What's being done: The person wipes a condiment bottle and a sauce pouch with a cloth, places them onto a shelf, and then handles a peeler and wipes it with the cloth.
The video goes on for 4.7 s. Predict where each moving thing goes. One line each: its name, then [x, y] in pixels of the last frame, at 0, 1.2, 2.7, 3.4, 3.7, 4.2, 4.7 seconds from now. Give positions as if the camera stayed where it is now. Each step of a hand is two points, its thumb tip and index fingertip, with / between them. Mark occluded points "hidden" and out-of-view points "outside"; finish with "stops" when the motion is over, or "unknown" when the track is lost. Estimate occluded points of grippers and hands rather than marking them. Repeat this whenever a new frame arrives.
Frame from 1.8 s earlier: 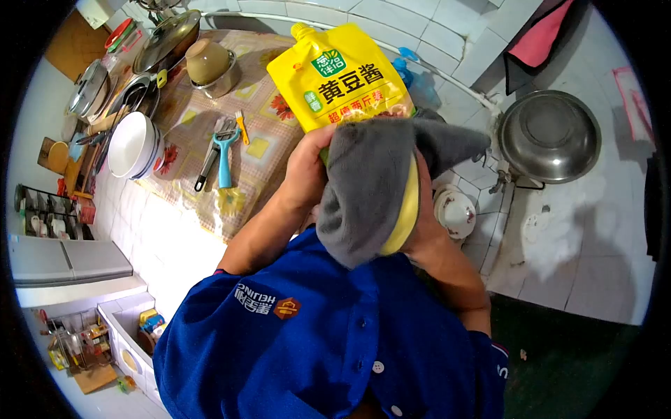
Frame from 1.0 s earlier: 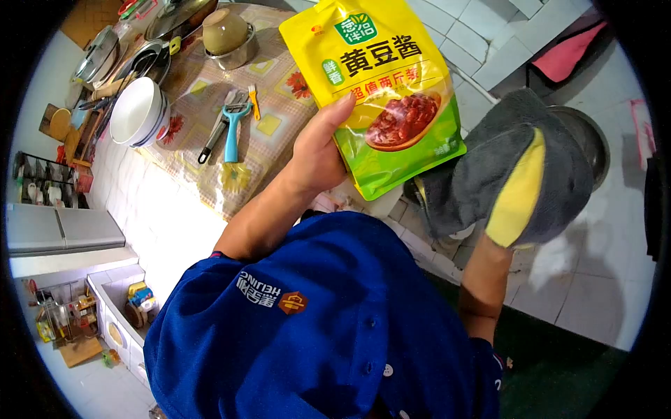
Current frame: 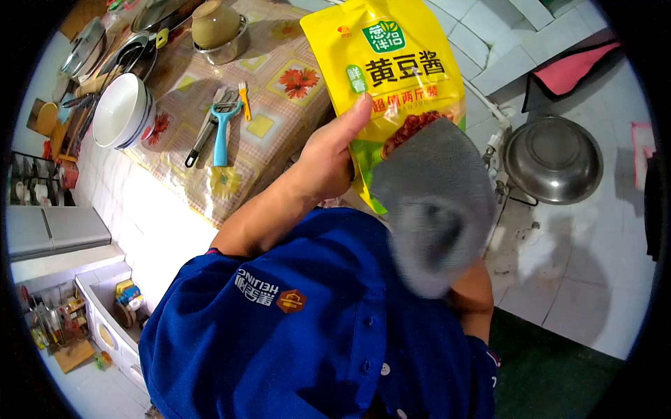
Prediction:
yellow soybean paste pouch: [390, 92] [376, 78] [376, 92] [383, 87] [369, 91] [348, 82] [354, 91]
left hand: [361, 90]/[401, 89] [344, 77]/[396, 81] [317, 73]/[377, 70] [321, 75]/[386, 74] [307, 72]/[368, 67] [286, 67]/[346, 56] [297, 83]/[355, 73]

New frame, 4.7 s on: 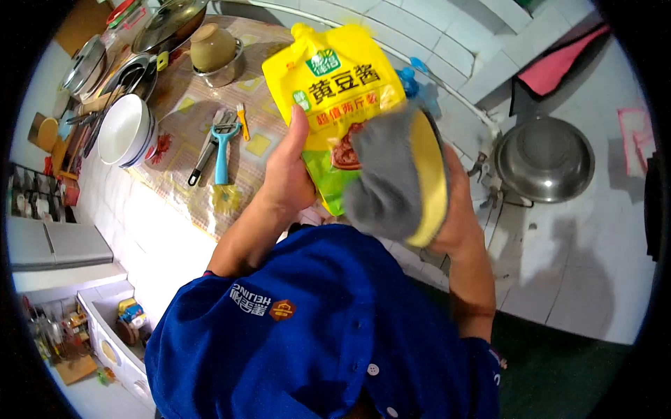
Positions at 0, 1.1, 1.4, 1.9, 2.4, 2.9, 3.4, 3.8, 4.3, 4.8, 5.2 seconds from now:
yellow soybean paste pouch: [341, 110] [358, 117] [365, 137] [363, 105] [355, 107] [362, 112] [362, 133] [365, 127] [370, 130] [385, 125] [370, 113]
gray and yellow cloth: [401, 176] [416, 98] [413, 175] [374, 156] [462, 156] [482, 154] [439, 153] [434, 185] [458, 198] [462, 182] [436, 190]
left hand: [290, 105]/[341, 93] [337, 118]/[375, 116] [333, 129]/[372, 129] [315, 115]/[369, 111] [308, 104]/[353, 96] [312, 108]/[358, 99] [320, 131]/[358, 122] [345, 131]/[351, 113] [340, 115]/[355, 104] [357, 116]/[373, 102] [347, 112]/[353, 97]
right hand: [391, 208]/[400, 147] [400, 138]/[429, 76] [404, 213]/[415, 159] [385, 196]/[397, 149] [422, 205]/[445, 164] [475, 158]/[491, 135] [414, 174]/[451, 135] [392, 213]/[460, 168] [435, 194]/[449, 166] [419, 194]/[462, 157] [408, 213]/[437, 175]

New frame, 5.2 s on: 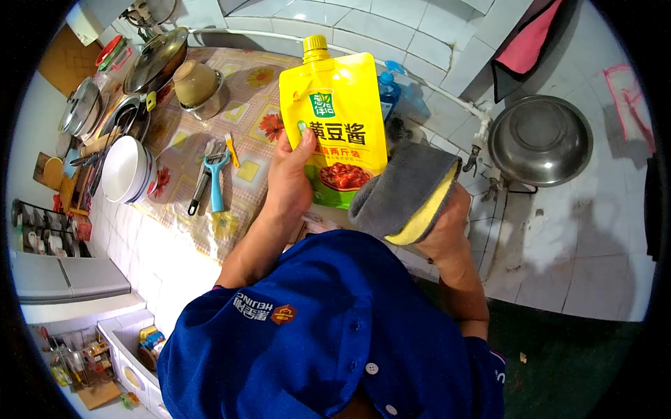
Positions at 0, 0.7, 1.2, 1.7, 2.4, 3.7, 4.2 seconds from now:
yellow soybean paste pouch: [335, 128] [349, 129] [332, 113] [331, 108] [367, 137] [360, 185] [335, 106]
gray and yellow cloth: [409, 194] [419, 170] [402, 169] [425, 174] [403, 168] [345, 137] [338, 169]
left hand: [312, 131]/[318, 115] [328, 130]/[327, 114] [311, 117]/[315, 103] [308, 114]/[310, 102] [362, 169]/[374, 143] [364, 176]/[367, 150] [348, 160]/[350, 142]
right hand: [385, 220]/[405, 178] [381, 195]/[423, 150] [367, 195]/[389, 154] [399, 178]/[417, 144] [406, 149]/[403, 125] [380, 144]/[374, 113] [363, 186]/[362, 162]

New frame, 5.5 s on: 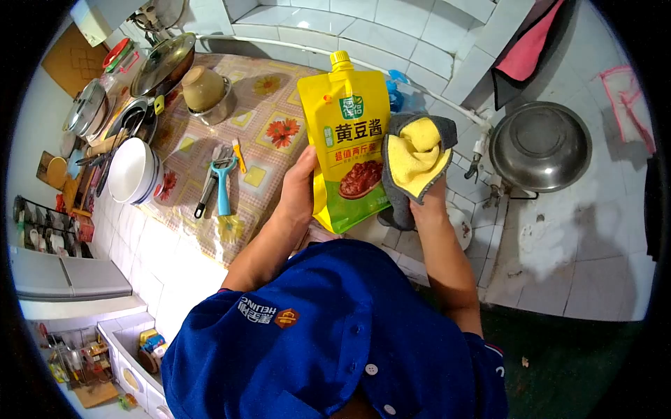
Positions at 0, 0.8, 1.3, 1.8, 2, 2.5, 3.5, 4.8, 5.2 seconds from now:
yellow soybean paste pouch: [348, 147] [366, 138] [339, 126] [330, 114] [338, 117] [350, 114] outside outside outside
gray and yellow cloth: [416, 162] [341, 128] [383, 151] [407, 152] [437, 147] [444, 160] [418, 188] [375, 180] [347, 188]
left hand: [319, 151]/[339, 134] [343, 163]/[355, 144] [327, 145]/[342, 128] [312, 128]/[325, 110] [309, 130]/[328, 111] [339, 133]/[347, 119] outside [324, 157]/[320, 145] [206, 193]/[194, 191]
right hand: [415, 145]/[417, 127] [365, 136]/[381, 91] [407, 148]/[412, 123] [420, 157]/[417, 143] [441, 157]/[437, 132] [416, 152]/[426, 137] [455, 174]/[435, 165] [406, 158]/[382, 151] [366, 164]/[347, 157]

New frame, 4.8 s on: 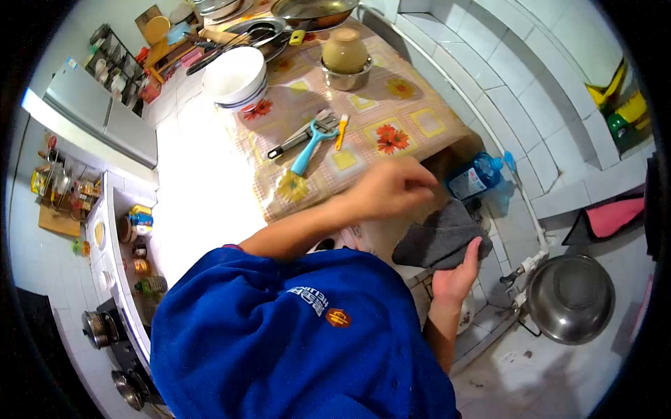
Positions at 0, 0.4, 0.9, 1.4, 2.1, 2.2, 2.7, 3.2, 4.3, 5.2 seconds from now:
gray and yellow cloth: [442, 237] [416, 228] [395, 217] [484, 233] [440, 274] [429, 267] [408, 159] [377, 150] stops
light blue peeler: [312, 145] [312, 145] [320, 136] [415, 201] [492, 248] [487, 242] [473, 230] [469, 272] [481, 309] [480, 308]
left hand: [424, 193]/[428, 181] [295, 144]/[285, 134] [311, 150]/[303, 145] [386, 227]/[380, 212] [488, 279]/[482, 271] [484, 272]/[480, 264] [467, 251]/[465, 234] [462, 279]/[462, 274] [477, 315]/[475, 311] [475, 314]/[474, 310]
right hand: [482, 240]/[466, 219] [451, 224]/[438, 205] [424, 212]/[415, 194] [512, 263]/[514, 229] [452, 272]/[451, 264] [444, 266]/[443, 257] [437, 161]/[420, 154] [474, 304]/[471, 301] [510, 320]/[511, 317] [492, 308]/[488, 310]

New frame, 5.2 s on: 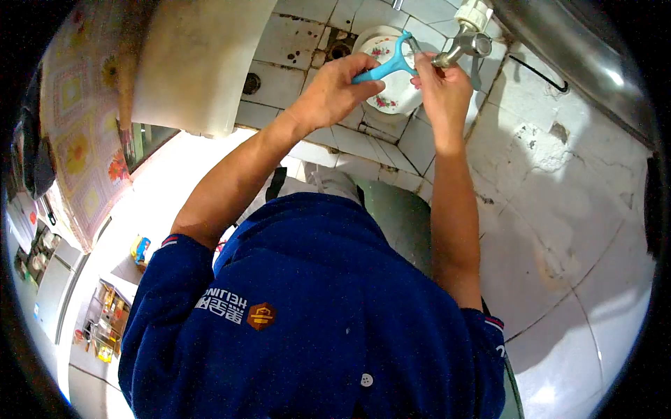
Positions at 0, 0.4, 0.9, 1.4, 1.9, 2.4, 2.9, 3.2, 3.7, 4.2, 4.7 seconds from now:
light blue peeler: [394, 65] [399, 71] [401, 76] [402, 74] [397, 63] [397, 72] [396, 74] [406, 66] [413, 62] stops
left hand: [380, 87]/[376, 80] [382, 93]/[379, 82] [385, 97]/[383, 83] [385, 94]/[382, 78] [389, 80]/[382, 63] [411, 46]/[405, 39] [404, 46]/[397, 40] [409, 48]/[405, 41] [412, 52]/[411, 42] [417, 54]/[414, 41] [421, 54]/[411, 45]
right hand: [418, 56]/[420, 61] [422, 60]/[423, 71] [427, 61]/[424, 74] [422, 58]/[423, 69] [426, 68]/[432, 55] [424, 68]/[430, 57] [426, 66]/[438, 59] [420, 72]/[441, 63] [417, 78]/[428, 71] [423, 76]/[445, 69] [426, 77]/[443, 68]

